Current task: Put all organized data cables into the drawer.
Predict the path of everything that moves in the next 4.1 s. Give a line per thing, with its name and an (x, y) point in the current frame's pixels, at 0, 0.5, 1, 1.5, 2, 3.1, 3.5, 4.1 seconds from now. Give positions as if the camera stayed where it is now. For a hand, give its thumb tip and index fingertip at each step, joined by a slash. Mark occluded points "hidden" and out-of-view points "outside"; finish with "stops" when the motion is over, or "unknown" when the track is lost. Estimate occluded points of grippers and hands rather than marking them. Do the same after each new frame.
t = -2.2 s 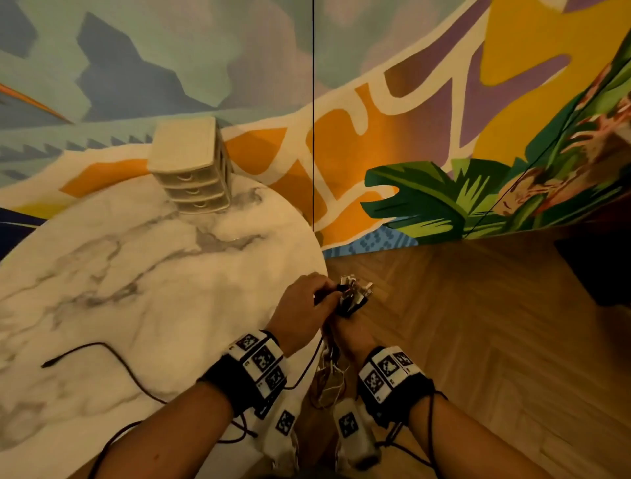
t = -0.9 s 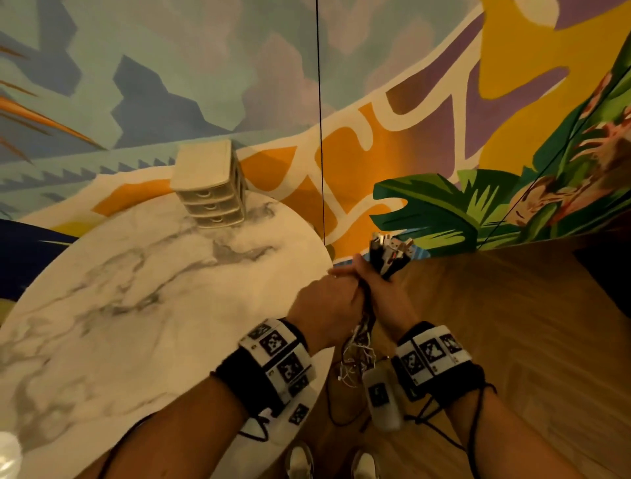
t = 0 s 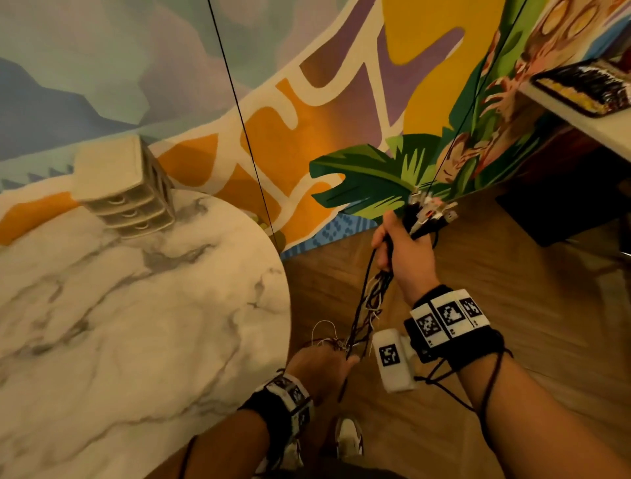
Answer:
bundle of black and white data cables: (386, 269) (397, 282) (406, 293) (404, 244) (376, 222) (377, 170) (338, 126) (313, 127)
left hand: (347, 350)/(342, 354) (354, 340)/(341, 324) (333, 326)/(324, 317) (413, 251)/(421, 250) (399, 208)/(381, 231) (393, 163)/(378, 182) (357, 119)/(345, 141) (332, 108)/(335, 129)
right hand: (392, 208)/(381, 240) (393, 222)/(387, 255) (403, 232)/(379, 254) (389, 192)/(368, 217) (345, 292)/(365, 304) (343, 278)/(365, 294) (373, 313)/(382, 328) (371, 309)/(380, 318)

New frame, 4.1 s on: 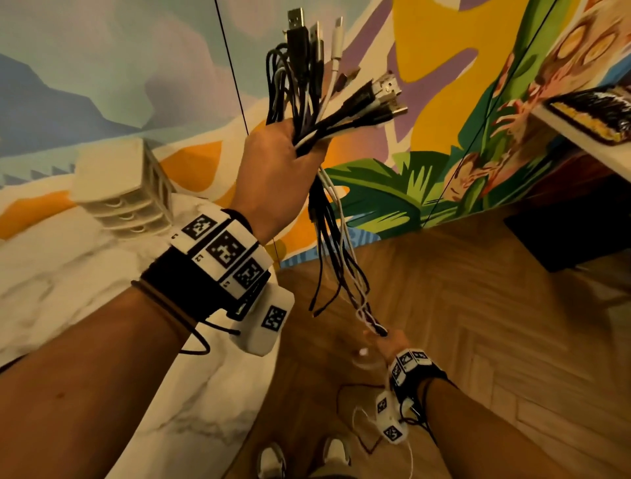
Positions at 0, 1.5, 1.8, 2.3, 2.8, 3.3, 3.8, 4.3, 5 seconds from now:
bundle of black and white data cables: (311, 143) (296, 211) (276, 234) (240, 274) (227, 281) (224, 282) (220, 309) (232, 310) (198, 240)
left hand: (324, 129)/(324, 152) (313, 193)/(321, 231) (303, 200)/(283, 220) (267, 255)/(265, 273) (258, 263)/(262, 268) (256, 271)/(255, 285) (257, 272)/(260, 276) (262, 280)/(255, 261) (200, 190)/(192, 232)
right hand: (363, 331)/(372, 341) (281, 276)/(277, 262) (277, 291)/(286, 302) (223, 182)/(204, 195) (211, 184)/(195, 222) (201, 183)/(196, 218) (160, 215)/(162, 249) (169, 227)/(175, 261) (221, 273)/(226, 289)

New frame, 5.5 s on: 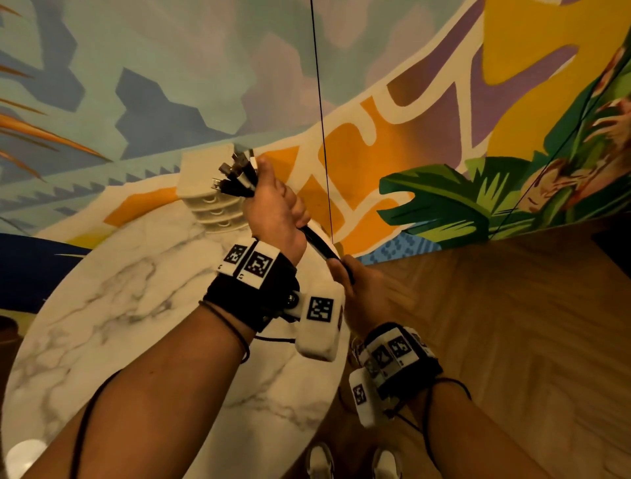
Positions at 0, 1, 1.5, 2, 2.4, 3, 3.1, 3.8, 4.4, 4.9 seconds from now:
bundle of black and white data cables: (291, 217) (338, 280) (345, 281) (347, 271) (327, 257) (332, 242) (332, 243) (320, 232) (312, 232) (354, 275)
left hand: (265, 158)/(277, 194) (329, 291)/(328, 281) unknown
right hand: (332, 256)/(333, 280) (363, 254)/(375, 289) (364, 273)/(347, 280) (347, 264)/(360, 265) (321, 286)/(338, 280) (337, 257)/(346, 267) (328, 277)/(355, 271) (305, 283)/(318, 284) (350, 288)/(357, 294) (440, 332)/(442, 339)

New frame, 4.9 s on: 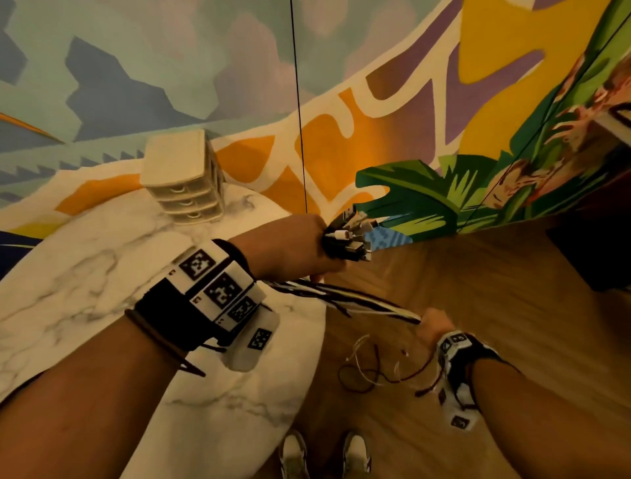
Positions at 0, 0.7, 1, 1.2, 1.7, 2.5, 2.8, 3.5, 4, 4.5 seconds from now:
bundle of black and white data cables: (330, 272) (302, 243) (288, 214) (288, 211) (237, 208) (302, 300) (296, 280) (311, 256) (293, 237) (278, 243)
left hand: (348, 259)/(327, 270) (317, 210)/(293, 210) (312, 168)/(302, 195) (297, 166)/(299, 187) (217, 157)/(237, 180) (293, 320)/(302, 308) (290, 302)/(295, 290) (325, 263)/(331, 255) (321, 229)/(320, 228) (296, 215)/(302, 201)
right hand: (411, 326)/(413, 333) (412, 319)/(422, 324) (398, 311)/(398, 291) (338, 265)/(342, 230) (285, 269)/(288, 266) (311, 266)/(319, 290) (308, 242)/(324, 274) (333, 230)/(316, 252) (294, 260)/(295, 255) (264, 315)/(282, 332)

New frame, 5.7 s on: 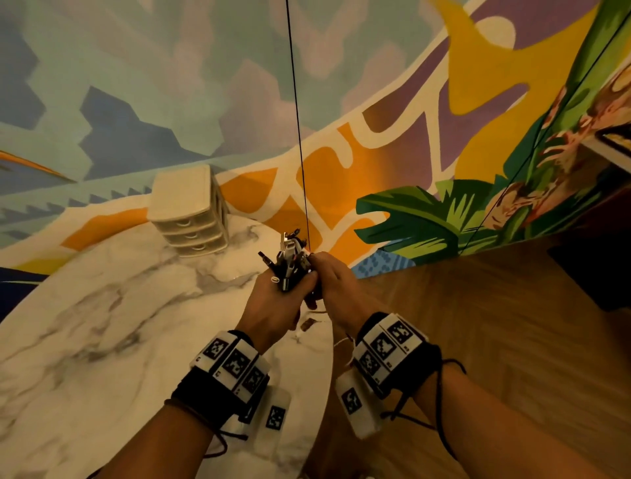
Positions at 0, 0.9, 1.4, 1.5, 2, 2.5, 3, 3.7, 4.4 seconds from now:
bundle of black and white data cables: (294, 269) (270, 276) (271, 279) (271, 279) (271, 296) (290, 341) (255, 290) (245, 262) (254, 315)
left hand: (309, 268)/(316, 284) (294, 259)/(307, 265) (273, 275)/(287, 283) (272, 274)/(280, 282) (265, 297)/(276, 312) (287, 372)/(281, 373) (279, 285)/(285, 308) (255, 248)/(269, 228) (264, 335)/(264, 342)
right hand: (309, 249)/(302, 279) (293, 271)/(295, 235) (286, 277)/(281, 252) (284, 291)/(283, 253) (288, 347)/(293, 346) (305, 307)/(326, 312) (275, 267)/(281, 305) (273, 325)/(258, 365) (297, 295)/(314, 310)

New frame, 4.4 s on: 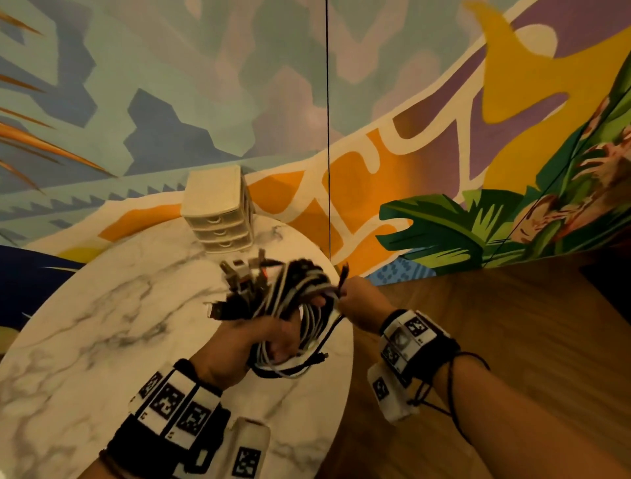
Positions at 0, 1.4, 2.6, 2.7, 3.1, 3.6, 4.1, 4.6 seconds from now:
bundle of black and white data cables: (286, 311) (263, 286) (289, 289) (288, 285) (286, 285) (279, 304) (284, 306) (293, 307)
left hand: (300, 329)/(298, 337) (283, 270)/(292, 278) (308, 305)/(303, 323) (309, 299)/(306, 318) (310, 297)/(312, 301) (297, 311)/(292, 319) (291, 304)/(299, 304) (293, 304)/(296, 284)
right hand: (325, 295)/(342, 311) (284, 311)/(287, 353) (326, 278)/(320, 298) (323, 276)/(312, 295) (312, 280)/(300, 300) (308, 285)/(316, 292) (302, 273)/(291, 279) (306, 276)/(297, 275)

